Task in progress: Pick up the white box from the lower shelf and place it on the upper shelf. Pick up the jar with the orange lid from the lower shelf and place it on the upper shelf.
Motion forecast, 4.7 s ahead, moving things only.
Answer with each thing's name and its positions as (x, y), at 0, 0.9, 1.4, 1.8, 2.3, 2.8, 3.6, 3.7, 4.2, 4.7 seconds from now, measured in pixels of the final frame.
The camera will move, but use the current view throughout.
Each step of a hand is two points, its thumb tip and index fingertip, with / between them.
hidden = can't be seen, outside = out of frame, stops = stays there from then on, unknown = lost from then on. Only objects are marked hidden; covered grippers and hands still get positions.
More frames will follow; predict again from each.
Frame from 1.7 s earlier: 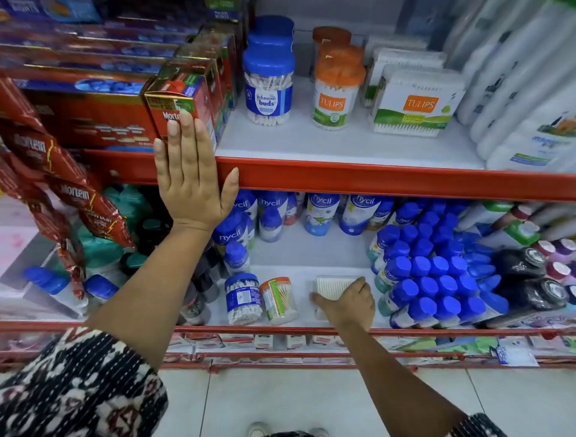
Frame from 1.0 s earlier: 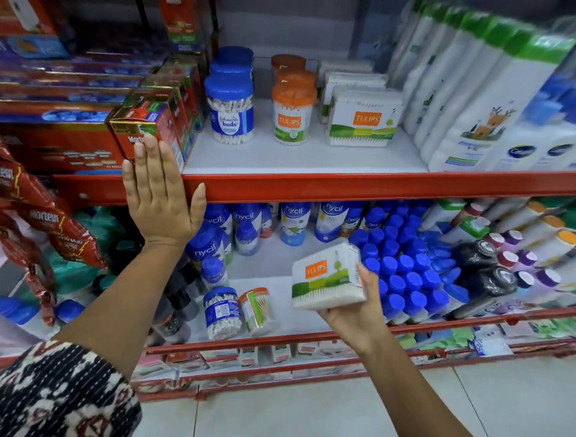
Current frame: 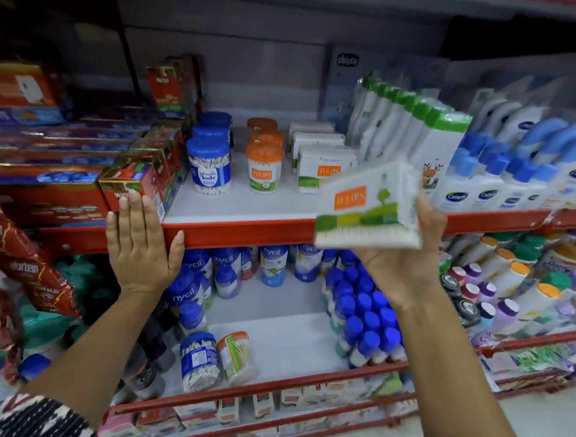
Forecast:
white Tulips cotton bud box: (367, 205) (338, 190) (322, 189) stops
cotton bud jar with orange lid: (237, 357) (237, 357) (237, 357) (237, 357) (237, 357) (233, 352) (280, 322) (283, 323) (262, 180) (252, 181)
right hand: (378, 196)/(361, 179) (304, 201)/(378, 180) (306, 197)/(373, 182) (291, 189)/(340, 166) (303, 200)/(358, 176) (225, 358)/(244, 323) (294, 325)/(266, 317) (300, 327)/(267, 318) (258, 193)/(290, 156) (243, 198)/(274, 174)

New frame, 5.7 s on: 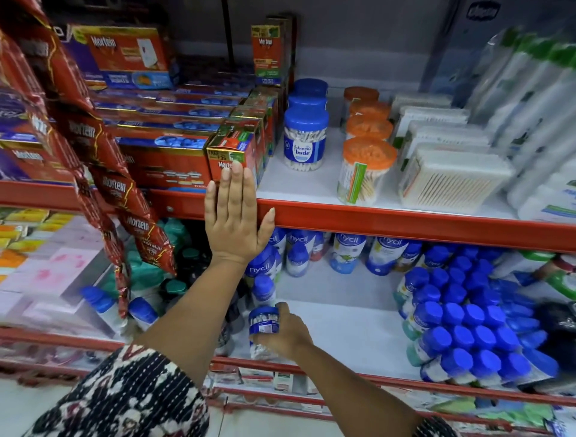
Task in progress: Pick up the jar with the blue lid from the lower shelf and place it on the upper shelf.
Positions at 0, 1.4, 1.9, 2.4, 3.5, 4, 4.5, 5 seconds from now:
cotton bud jar with blue lid: (264, 330) (358, 147) (296, 160) stops
right hand: (249, 340)/(270, 315) (341, 164)/(383, 113) (282, 180)/(318, 135) (258, 129)/(322, 115) (286, 157)/(283, 113) (290, 161)/(279, 118) (346, 163)/(362, 135) (353, 166)/(345, 120)

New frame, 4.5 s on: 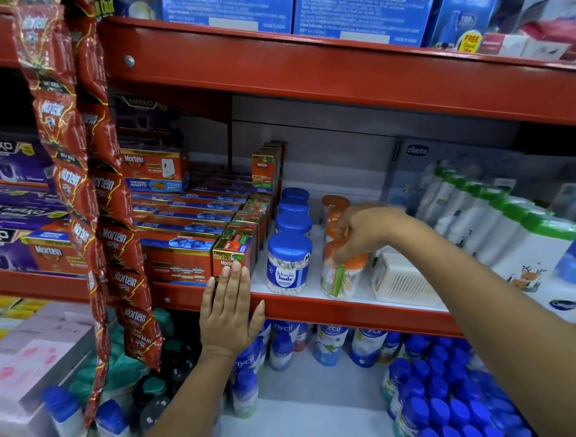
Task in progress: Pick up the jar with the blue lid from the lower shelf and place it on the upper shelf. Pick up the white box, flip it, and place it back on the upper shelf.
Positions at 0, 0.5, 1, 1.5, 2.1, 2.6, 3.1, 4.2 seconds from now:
white Tulips cotton bud box: (403, 280) (403, 280) (403, 280) (403, 280) (532, 297) outside outside outside
cotton bud jar with orange lid: (343, 269) (343, 270) (349, 270) (361, 269) stops
left hand: (259, 297)/(241, 265) (259, 296)/(242, 265) (260, 296)/(242, 264) (350, 297)/(336, 256) (434, 260)/(404, 266) (423, 245)/(414, 242) (441, 259)/(429, 225) (436, 276)/(412, 240)
right hand: (327, 265)/(339, 241) (334, 268)/(325, 229) (353, 274)/(325, 241) (414, 250)/(410, 228) (445, 264)/(449, 256) (481, 284)/(502, 262) (497, 274)/(523, 238) (489, 273)/(482, 253)

